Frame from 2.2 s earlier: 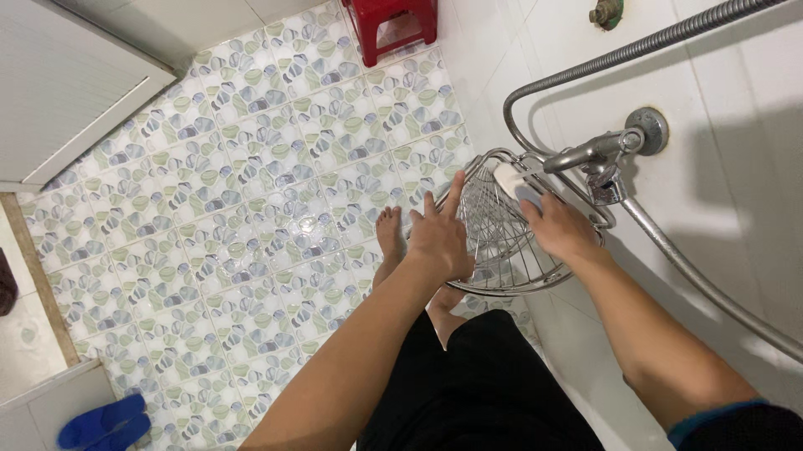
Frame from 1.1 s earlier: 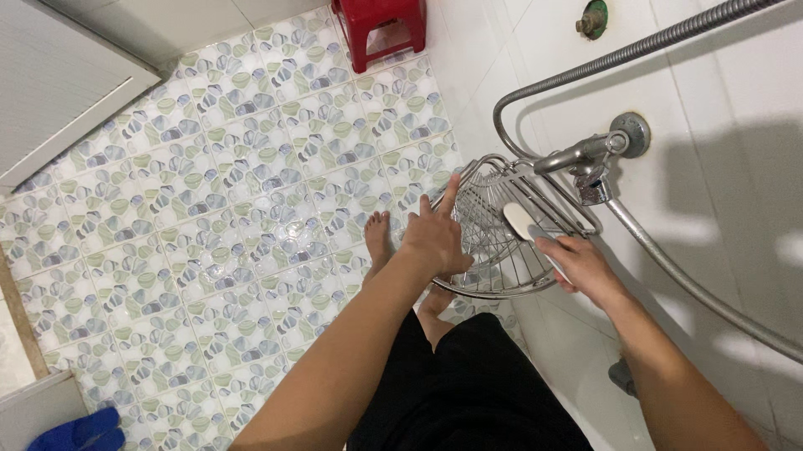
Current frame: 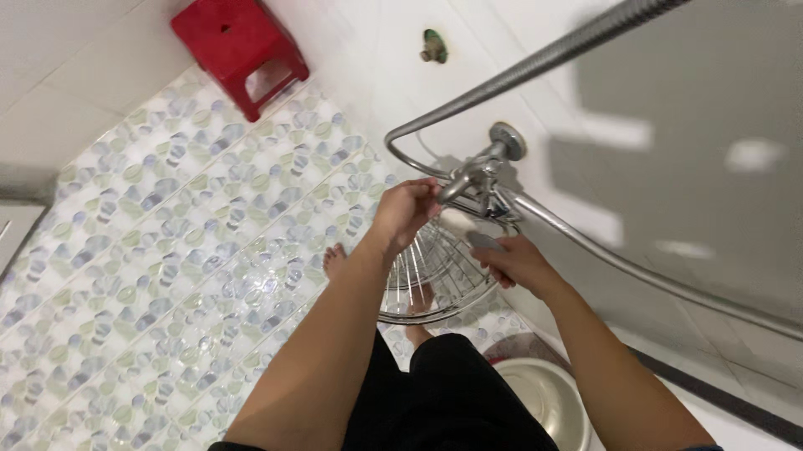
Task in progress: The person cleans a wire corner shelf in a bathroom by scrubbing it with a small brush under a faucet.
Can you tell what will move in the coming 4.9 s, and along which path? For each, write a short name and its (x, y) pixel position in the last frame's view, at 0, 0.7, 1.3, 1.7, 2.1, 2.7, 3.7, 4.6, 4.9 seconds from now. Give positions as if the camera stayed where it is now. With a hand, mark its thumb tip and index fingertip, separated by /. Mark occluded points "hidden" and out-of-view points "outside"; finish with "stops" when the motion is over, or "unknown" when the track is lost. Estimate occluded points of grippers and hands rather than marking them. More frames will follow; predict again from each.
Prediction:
white scrub brush with gray handle: (474, 236) (488, 259) (451, 221) (474, 236) (440, 215) (431, 213) (450, 219) (475, 262) (423, 223)
left hand: (425, 187)/(435, 181) (428, 188)/(438, 187) (407, 210)/(406, 203) (389, 271)/(386, 221) (372, 274)/(380, 221) (364, 278)/(376, 223) (364, 286)/(374, 228) stops
right hand: (474, 253)/(489, 268) (483, 274)/(498, 291) (454, 237)/(460, 218) (484, 256)/(482, 230) (446, 232)/(444, 203) (439, 229)/(435, 204) (464, 238)/(458, 214) (482, 281)/(478, 253) (430, 238)/(428, 213)

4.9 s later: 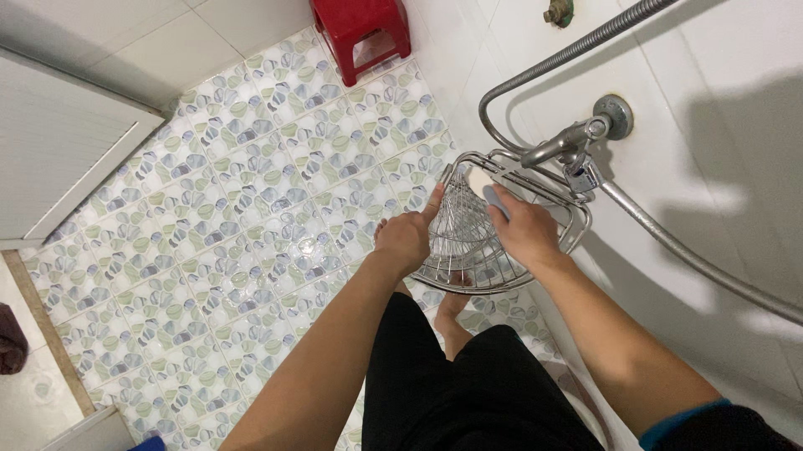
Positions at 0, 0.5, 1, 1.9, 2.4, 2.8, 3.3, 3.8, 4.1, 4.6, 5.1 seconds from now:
metal wire corner shelf: (489, 229) (490, 227) (490, 226) (496, 232) (484, 241) (466, 245) (479, 249) (472, 259) (465, 262) (474, 254) (476, 257)
white scrub brush with gray handle: (488, 193) (529, 247) (544, 241) (532, 241) (515, 252) (514, 242) (525, 229) (493, 201) (483, 199) (501, 196) (494, 196)
left hand: (416, 240)/(441, 185) (415, 234)/(438, 186) (413, 236)/(439, 181) (441, 267)/(419, 212) (459, 194)/(463, 157) (423, 201)/(424, 200) (419, 229)/(420, 209) (419, 228)/(422, 220) (419, 230)/(424, 222) (426, 220)/(428, 213) (430, 222)/(432, 216)
right hand: (491, 209)/(495, 185) (532, 268)/(536, 245) (545, 260)/(550, 234) (533, 260)/(548, 260) (511, 275)/(521, 278) (509, 270)/(524, 261) (526, 255)/(537, 255) (494, 193)/(488, 204) (483, 192)/(480, 204) (502, 191)/(496, 204) (496, 191)/(484, 211)

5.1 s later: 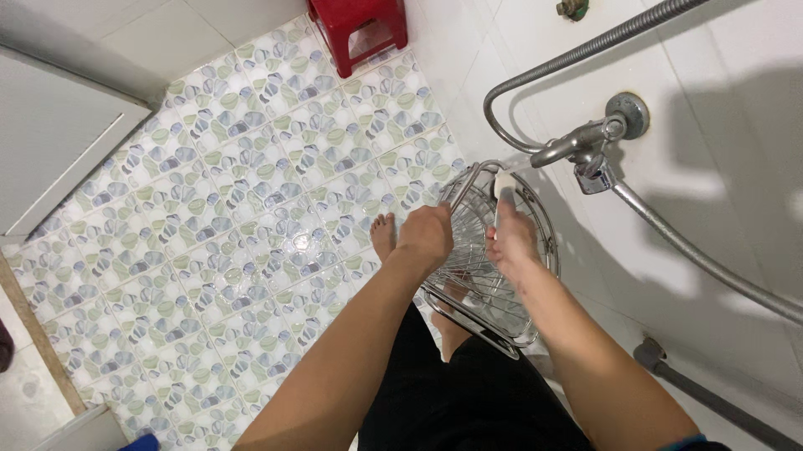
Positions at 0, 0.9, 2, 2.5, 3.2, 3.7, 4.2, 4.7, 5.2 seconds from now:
metal wire corner shelf: (487, 259) (488, 259) (489, 260) (492, 258) (494, 260) (494, 263) (491, 267) (502, 245) (499, 243)
white scrub brush with gray handle: (504, 197) (501, 182) (499, 167) (506, 173) (500, 172) (500, 174) (505, 214) (472, 223) (462, 213)
left hand: (440, 224)/(441, 217) (437, 232)/(437, 225) (439, 235)/(441, 228) stops
right hand: (507, 191)/(493, 211) (500, 180)/(495, 195) (498, 170)/(492, 185) (503, 174)/(494, 196) (497, 173)/(488, 188) (499, 174)/(492, 196) (503, 225)/(497, 243) (475, 231)/(477, 245) (468, 226)/(459, 233)

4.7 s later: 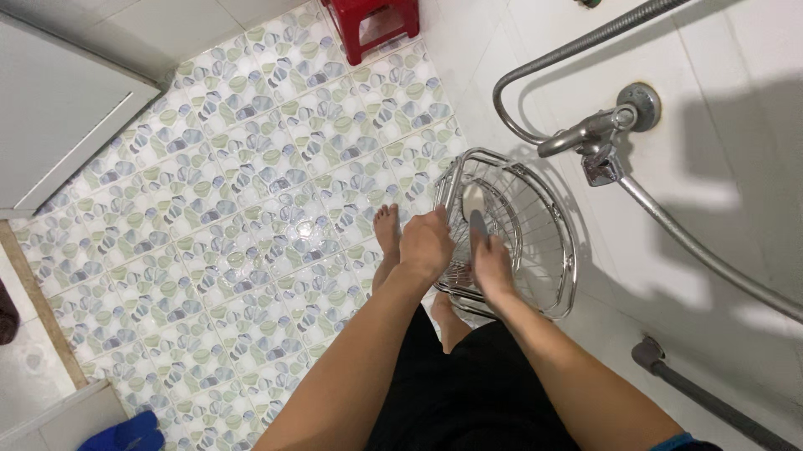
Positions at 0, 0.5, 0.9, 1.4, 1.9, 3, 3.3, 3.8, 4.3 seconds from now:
white scrub brush with gray handle: (476, 218) (466, 208) (477, 177) (494, 180) (505, 181) (526, 229) (517, 210) (514, 121) (518, 219)
left hand: (444, 231)/(442, 224) (446, 230)/(446, 224) (446, 232)/(448, 224) (448, 230)/(445, 224) (446, 229)/(443, 222) (439, 218)/(456, 172) (446, 252)/(442, 198) (445, 273)/(440, 220) (451, 262)/(436, 180)
right hand: (478, 226)/(480, 240) (471, 220)/(462, 227) (474, 190)/(478, 209) (492, 189)/(492, 208) (500, 193)/(506, 211) (538, 247)/(552, 249) (527, 231)/(534, 230) (521, 116)/(514, 135) (515, 236)/(527, 244)

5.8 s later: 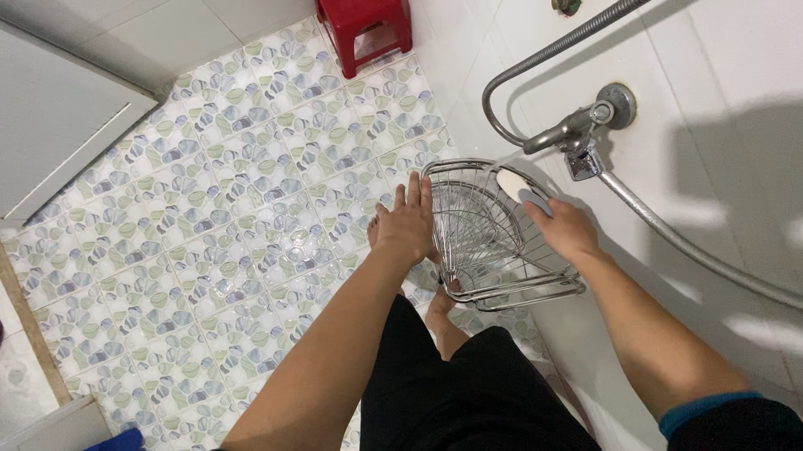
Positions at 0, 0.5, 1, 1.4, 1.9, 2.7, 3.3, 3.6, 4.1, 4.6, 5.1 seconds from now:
white scrub brush with gray handle: (524, 194) (483, 185) (497, 196) (534, 198) (532, 200) (485, 183) (472, 185) (486, 181) (480, 196) (497, 194) (531, 194)
left hand: (437, 265)/(422, 176) (437, 265)/(424, 177) (439, 263)/(425, 174) (439, 263)/(425, 173) (450, 297)/(412, 231) (445, 287)/(410, 232) (448, 285)/(411, 230) (446, 283)/(409, 228) (448, 285)/(415, 242) (447, 288)/(415, 251) (446, 289)/(416, 250)
right hand: (522, 207)/(542, 219) (484, 195)/(505, 203) (499, 208)/(513, 217) (533, 210)/(551, 220) (534, 209)/(550, 228) (487, 190)/(483, 211) (466, 201)/(469, 218) (485, 203)/(490, 217) (480, 209)/(493, 217) (500, 201)/(518, 211) (528, 197)/(549, 217)

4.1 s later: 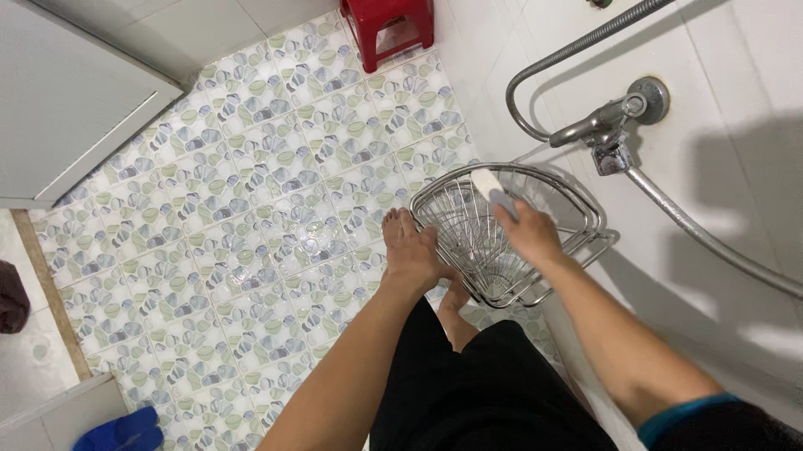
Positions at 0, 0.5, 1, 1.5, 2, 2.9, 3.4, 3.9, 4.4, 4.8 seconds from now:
white scrub brush with gray handle: (496, 194) (513, 193) (548, 193) (539, 192) (509, 191) (483, 199) (473, 208) (504, 223) (513, 191) (487, 192)
left hand: (460, 281)/(428, 238) (459, 284)/(428, 246) (458, 285)/(428, 245) (454, 286)/(424, 248) (485, 302)/(441, 286) (446, 239)/(447, 202) (446, 242)/(446, 204) (443, 247)/(442, 202) (451, 256)/(449, 205) (445, 259)/(450, 214)
right hand: (495, 207)/(508, 216) (516, 200)/(534, 211) (545, 197)/(566, 218) (539, 200)/(559, 214) (511, 204)/(530, 210) (482, 220)/(498, 224) (470, 225)/(490, 228) (504, 239)/(520, 250) (509, 200)/(513, 219) (478, 197)/(473, 216)

